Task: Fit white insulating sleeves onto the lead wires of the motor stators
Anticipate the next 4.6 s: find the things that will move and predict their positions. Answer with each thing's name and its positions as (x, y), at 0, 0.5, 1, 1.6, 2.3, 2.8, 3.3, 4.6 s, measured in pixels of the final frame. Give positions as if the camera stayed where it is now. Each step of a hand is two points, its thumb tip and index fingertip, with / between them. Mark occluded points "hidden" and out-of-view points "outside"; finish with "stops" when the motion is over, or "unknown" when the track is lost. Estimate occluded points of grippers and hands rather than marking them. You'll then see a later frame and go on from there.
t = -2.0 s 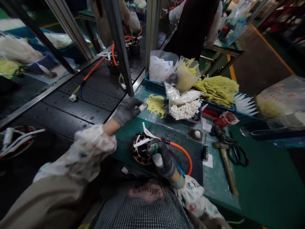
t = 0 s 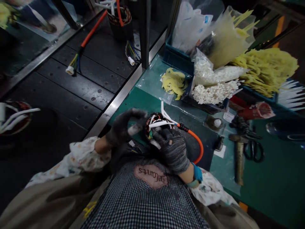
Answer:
motor stator with orange cable: (157, 129) (164, 139) (170, 140) (172, 145) (173, 145) (171, 144) (171, 141) (169, 127)
curved green circuit board: (151, 134) hidden hidden hidden hidden hidden hidden (160, 138)
left hand: (141, 125)/(147, 113) (157, 157)/(167, 125) (161, 153)/(167, 125) (162, 156)/(175, 133) (164, 157)/(178, 134) (166, 159)/(180, 133) (168, 160)/(174, 131) (160, 135)/(171, 113)
right hand: (153, 136)/(150, 131) (155, 153)/(150, 148) (170, 157)/(166, 153) (168, 155)/(167, 148) (166, 158)/(167, 149) (169, 156)/(168, 151) (167, 156)/(167, 149) (161, 135)/(161, 125)

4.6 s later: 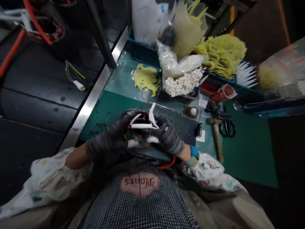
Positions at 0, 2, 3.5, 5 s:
motor stator with orange cable: (142, 129) (142, 121) (143, 124) (142, 124)
curved green circuit board: (141, 141) (147, 130) stops
white cable tie: hidden (149, 140) hidden (157, 126)
left hand: (139, 138)/(144, 113) (141, 138)/(141, 135) (143, 136)/(144, 132) (133, 136)/(134, 135)
right hand: (143, 136)/(141, 127) (150, 153)/(148, 151) (147, 147)/(143, 148) (168, 90)/(170, 86)

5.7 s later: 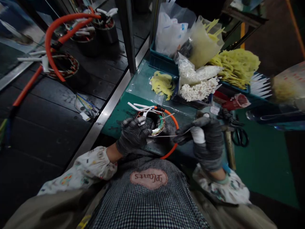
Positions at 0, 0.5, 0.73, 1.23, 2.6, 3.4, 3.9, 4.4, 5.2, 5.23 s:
motor stator with orange cable: (152, 122) (154, 122) (153, 122) (152, 125) (146, 121) (151, 120) (153, 135) (156, 138) (169, 131) (169, 131)
curved green circuit board: (161, 126) (162, 125) (161, 122) hidden (155, 127) (158, 124) (160, 141) (161, 142) (167, 137) (167, 137)
white cable tie: (167, 136) (159, 138) (156, 139) (155, 136) (150, 137) (149, 133) (156, 161) (157, 162) (168, 156) (168, 156)
white cable tie: (169, 115) (171, 115) (172, 116) (176, 113) (163, 116) (167, 117) (175, 149) (173, 147) hidden hidden
small white glue bottle: (206, 117) (206, 117) (206, 117) (206, 117) (208, 119) (190, 130) (167, 152) (171, 152) (188, 140) (187, 140)

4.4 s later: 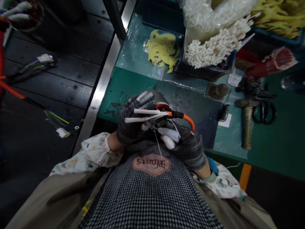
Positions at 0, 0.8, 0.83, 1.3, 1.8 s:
motor stator with orange cable: (156, 120) (171, 111) (172, 111) (174, 109) (162, 112)
curved green circuit board: (162, 123) (169, 117) (170, 117) (170, 115) (168, 116)
white cable tie: (158, 143) (171, 136) (171, 136) (174, 133) (159, 139)
small white glue bottle: (170, 134) (193, 120) (192, 119) (193, 115) hidden
left hand: (151, 122)/(158, 102) (191, 96)/(182, 93) (191, 95)/(182, 93) (193, 90)/(184, 90) (171, 102)/(177, 91)
right hand: (163, 134)/(161, 128) (182, 121)/(183, 113) (181, 120)/(182, 112) (184, 115)/(187, 109) unknown

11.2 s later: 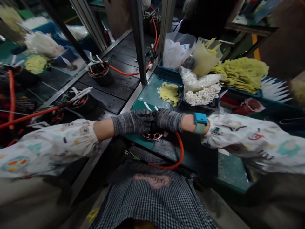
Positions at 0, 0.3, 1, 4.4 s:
left hand: (145, 127)/(151, 134) (142, 126)/(149, 134) (162, 127)/(167, 115) (148, 139)/(157, 136)

